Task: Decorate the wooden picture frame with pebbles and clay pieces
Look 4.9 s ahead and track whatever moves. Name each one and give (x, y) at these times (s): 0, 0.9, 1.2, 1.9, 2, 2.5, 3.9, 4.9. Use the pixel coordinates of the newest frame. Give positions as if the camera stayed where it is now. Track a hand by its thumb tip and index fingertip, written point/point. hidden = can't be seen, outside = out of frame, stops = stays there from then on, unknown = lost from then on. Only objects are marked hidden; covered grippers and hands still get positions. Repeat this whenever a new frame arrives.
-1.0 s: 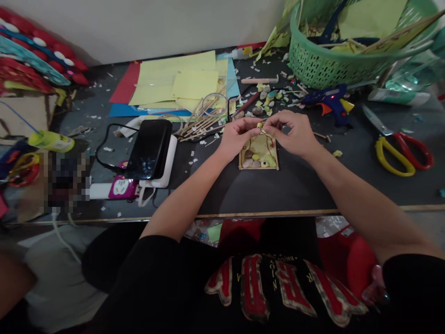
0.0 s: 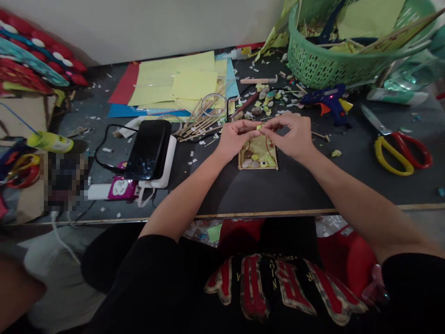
right hand: (263, 130)/(264, 132) (262, 132)/(266, 133) (261, 132)/(265, 125) (258, 136)/(256, 121) (257, 137)/(254, 125) (259, 134)/(254, 122) (260, 130)/(256, 122) (261, 134)/(252, 128)

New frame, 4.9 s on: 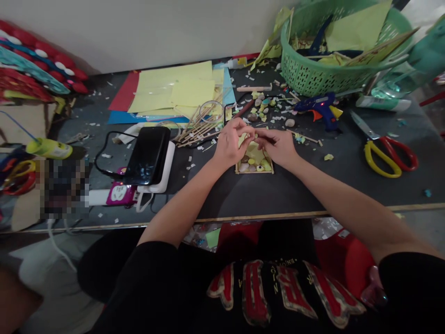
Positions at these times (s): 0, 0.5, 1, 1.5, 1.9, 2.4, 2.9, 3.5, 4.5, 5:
small yellow pebble: (255, 135) (255, 133) (262, 125) (258, 156) (257, 161) (251, 162) stops
small yellow paint cup: (49, 148) (49, 148) (49, 148) (49, 148) (49, 148) (49, 148) (49, 148) (49, 148) (49, 148) (120, 132)
left hand: (252, 139)/(249, 134) (254, 137)/(252, 136) (244, 131)/(248, 130) (232, 129)/(241, 133) (250, 139)/(254, 135) (249, 139)/(252, 138) (249, 139)/(254, 137) (249, 138)/(253, 137) (63, 113)/(50, 104) (140, 129)/(126, 127)
right hand: (257, 139)/(249, 133) (254, 139)/(249, 134) (263, 129)/(256, 126) (258, 159)/(259, 158) (260, 162)/(263, 161) (260, 159)/(266, 159) (260, 162)/(264, 162) (256, 165)/(267, 158) (261, 134)/(269, 147) (260, 136)/(268, 148)

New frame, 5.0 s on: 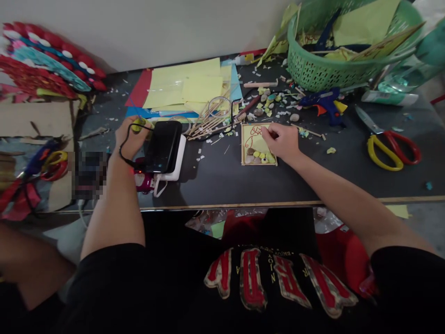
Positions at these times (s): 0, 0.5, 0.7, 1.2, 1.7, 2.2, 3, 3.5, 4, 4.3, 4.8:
small yellow paint cup: (138, 125) (212, 126) (255, 126) (253, 131) (252, 132) (252, 133) (251, 130) (253, 132) (254, 132) stops
right hand: (264, 130)/(272, 141) (263, 133)/(264, 127) (269, 136)/(271, 107) (273, 135)/(266, 133) (269, 136)/(263, 133) (268, 138)/(262, 135) (275, 131)/(266, 132) (269, 136)/(263, 137) (273, 134)/(266, 135) (273, 135)/(267, 136) (271, 138)/(265, 138)

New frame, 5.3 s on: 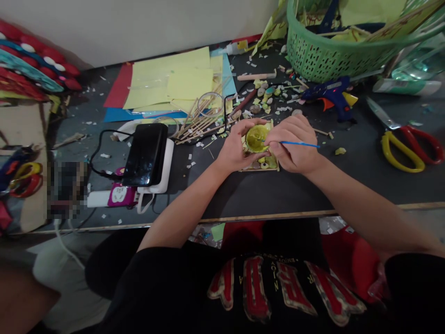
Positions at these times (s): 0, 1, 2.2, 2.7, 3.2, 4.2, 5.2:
small yellow paint cup: (257, 139) (254, 136) (255, 135) (220, 113) (226, 114) (228, 114) (231, 116)
blue-handled paintbrush: (291, 143) (286, 141) (307, 119) (285, 123) (275, 134) (273, 134) (276, 127)
left hand: (266, 163)/(255, 125) (266, 160)/(251, 122) (264, 158)/(247, 120) (233, 119)/(211, 106) (239, 118)/(219, 107) (243, 121)/(222, 107) (248, 124)/(226, 109)
right hand: (273, 146)/(265, 145) (270, 143)/(265, 143) (313, 114)/(294, 124) (279, 127)/(270, 137) (270, 138)/(266, 146) (268, 138)/(265, 146) (268, 133)/(265, 140)

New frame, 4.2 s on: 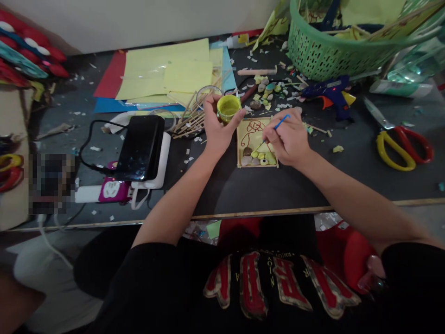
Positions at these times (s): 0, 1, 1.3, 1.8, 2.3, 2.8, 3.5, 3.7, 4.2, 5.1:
small yellow paint cup: (228, 109) (232, 110) (232, 110) (232, 110) (232, 111) (232, 111) (232, 111) (232, 111) (232, 111) (248, 125)
blue-handled paintbrush: (274, 129) (277, 122) (283, 117) (280, 120) (282, 116) (279, 116) (275, 120) (275, 122) (276, 120) (287, 111)
left hand: (243, 116)/(222, 100) (248, 119)/(226, 103) (247, 119)/(226, 102) (249, 121)/(226, 103) (247, 121)/(227, 101) (247, 122)/(226, 102) (247, 121)/(227, 102) (246, 121)/(227, 102) (247, 121)/(227, 103) (262, 145)/(248, 109)
right hand: (270, 133)/(265, 141) (270, 128)/(265, 136) (273, 123)/(266, 133) (271, 128)/(265, 136) (273, 121)/(266, 133) (270, 120)/(266, 131) (268, 123)/(263, 134) (268, 122)/(264, 133) (271, 120)/(265, 132) (278, 113)/(269, 124)

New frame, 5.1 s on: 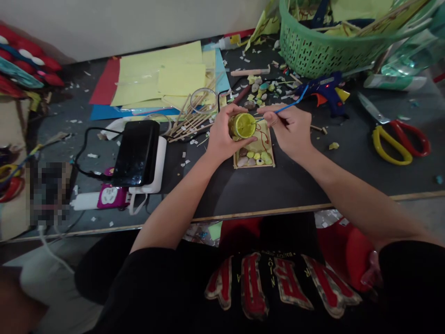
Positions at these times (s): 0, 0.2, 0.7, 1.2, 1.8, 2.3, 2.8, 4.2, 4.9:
small yellow paint cup: (242, 126) (243, 128) (218, 110) (218, 110) (218, 110) (234, 117) (242, 126) (247, 131) (203, 69)
blue-handled paintbrush: (279, 111) (273, 117) (251, 101) (251, 103) (252, 102) (266, 113) (268, 118) (266, 117) (211, 18)
left hand: (257, 145)/(241, 110) (257, 147)/(244, 112) (232, 115)/(213, 102) (233, 114)/(213, 103) (231, 117)/(214, 102) (251, 136)/(229, 102) (256, 144)/(241, 110) (259, 147)/(246, 118) (215, 76)/(198, 62)
right hand: (270, 114)/(263, 124) (261, 118)/(254, 121) (255, 145)/(260, 147) (255, 156)/(258, 155) (256, 126)/(265, 136) (267, 117)/(261, 110) (270, 124)/(260, 120) (266, 123)/(256, 123) (248, 145)/(244, 143)

